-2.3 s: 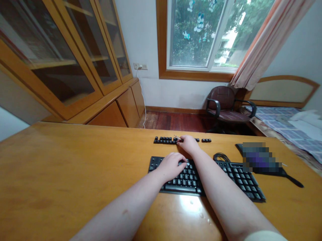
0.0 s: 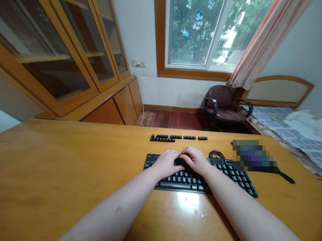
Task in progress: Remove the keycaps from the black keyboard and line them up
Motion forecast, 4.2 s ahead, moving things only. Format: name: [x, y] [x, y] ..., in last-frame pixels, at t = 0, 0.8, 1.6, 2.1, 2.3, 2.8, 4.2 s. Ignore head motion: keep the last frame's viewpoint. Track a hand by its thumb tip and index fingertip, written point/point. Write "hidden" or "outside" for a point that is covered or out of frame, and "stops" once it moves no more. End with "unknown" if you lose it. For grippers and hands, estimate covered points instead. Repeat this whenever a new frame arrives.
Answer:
wire keycap puller: [184, 153] [190, 150] [193, 149] [192, 152] [189, 157] [193, 150] [194, 146]
left hand: [184, 169]/[182, 160] [184, 164]/[185, 161] [180, 157]/[181, 152] [181, 158]/[182, 153] [180, 157]/[181, 154] [181, 157]/[182, 151] [182, 159]/[182, 153]
right hand: [181, 156]/[181, 158] [184, 154]/[184, 158] [186, 151]/[182, 152] [185, 155]/[182, 155] [183, 159]/[179, 157] [187, 151]/[182, 152] [189, 147]/[187, 150]

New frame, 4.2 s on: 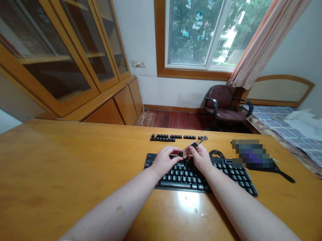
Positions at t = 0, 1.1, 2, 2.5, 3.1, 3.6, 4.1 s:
wire keycap puller: [194, 145] [199, 148] [190, 153] [190, 154] [192, 150] [182, 140] [181, 139]
black keycap: [181, 154] [178, 152] [180, 151] [181, 151] [184, 147] [179, 141] [177, 140]
left hand: [182, 159]/[182, 152] [180, 157]/[178, 151] [179, 154]/[179, 151] [178, 153]/[178, 151] [180, 155]/[180, 151] [182, 160]/[183, 158] [182, 160]/[183, 159]
right hand: [189, 146]/[187, 150] [193, 148]/[189, 148] [182, 153]/[180, 150] [181, 155]/[178, 149] [186, 149]/[183, 145] [180, 141]/[179, 139] [179, 141]/[179, 141]

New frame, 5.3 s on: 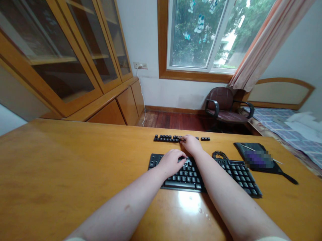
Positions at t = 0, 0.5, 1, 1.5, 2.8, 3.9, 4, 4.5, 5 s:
wire keycap puller: [183, 139] [183, 139] [185, 136] [198, 149] [198, 152] [196, 157] [196, 158] [199, 130] [188, 141]
black keycap: hidden hidden hidden hidden [184, 156] [185, 155] [186, 156] [191, 133] [185, 143]
left hand: [185, 161]/[186, 159] [185, 161]/[186, 159] [187, 163]/[188, 159] [187, 173]/[186, 157] [186, 160]/[188, 156] [186, 157]/[185, 150] [186, 157]/[185, 148] [187, 162]/[188, 161] [185, 161]/[186, 162]
right hand: [181, 141]/[181, 141] [181, 141]/[181, 141] [183, 137]/[183, 135] [193, 151]/[190, 150] [195, 152]/[190, 154] [189, 159]/[185, 153] [188, 159]/[185, 154] [192, 136]/[192, 134] [185, 143]/[186, 142]

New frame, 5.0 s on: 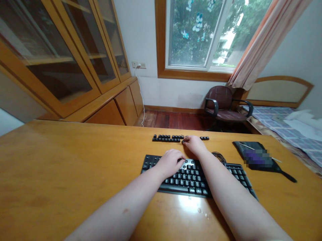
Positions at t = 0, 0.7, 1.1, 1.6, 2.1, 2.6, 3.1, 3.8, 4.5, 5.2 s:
wire keycap puller: [187, 140] [186, 139] [186, 138] [185, 138] [198, 148] [193, 161] [198, 155] [199, 157] [195, 160] [202, 139]
black keycap: hidden hidden hidden hidden hidden hidden [187, 163] [187, 157] [188, 157] [196, 138]
left hand: [184, 161]/[185, 161] [184, 160]/[186, 161] [184, 161]/[186, 162] [184, 161]/[186, 162] [192, 171]/[192, 161] [190, 171]/[191, 166] [191, 166]/[191, 163] [187, 160]/[188, 156] [186, 158]/[187, 153] [191, 166]/[191, 158]
right hand: [184, 142]/[185, 141] [184, 141]/[183, 141] [184, 141]/[183, 140] [183, 141]/[183, 140] [200, 144]/[195, 147] [189, 165]/[188, 167] [194, 157]/[191, 160] [194, 160]/[191, 159] [194, 161]/[187, 157] [195, 141]/[194, 138]

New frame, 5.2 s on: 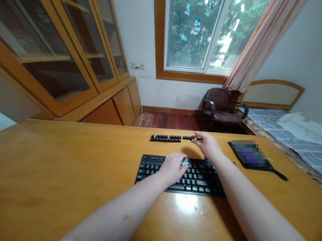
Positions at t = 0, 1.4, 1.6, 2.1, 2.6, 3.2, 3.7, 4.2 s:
wire keycap puller: [199, 139] [191, 135] [197, 140] [188, 154] [188, 161] [197, 151] [196, 157] [194, 158]
black keycap: [192, 139] [182, 141] stops
black keycap: hidden hidden hidden hidden hidden [184, 158] [181, 155] [179, 151]
left hand: [187, 166]/[187, 158] [192, 176]/[190, 161] [190, 174]/[187, 160] [188, 174]/[187, 165] [186, 170]/[186, 166] [185, 161]/[187, 156] [182, 154]/[185, 153] [177, 150]/[180, 148]
right hand: [192, 141]/[191, 139] [187, 134]/[186, 133] [199, 136]/[192, 139] [186, 154]/[186, 159] [184, 165]/[186, 165] [192, 151]/[188, 155] [190, 159]/[185, 157] [189, 159]/[185, 158]

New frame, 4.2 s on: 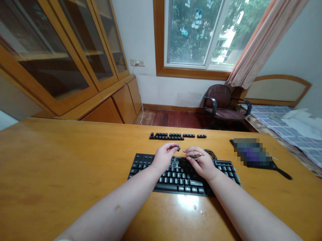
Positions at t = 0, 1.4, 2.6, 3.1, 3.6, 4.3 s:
wire keycap puller: [194, 156] [189, 138] stops
black keycap: [179, 149] [187, 140] stops
left hand: [177, 148]/[179, 146] [182, 153]/[183, 151] stops
right hand: [189, 158]/[184, 156] [187, 141]/[187, 140] stops

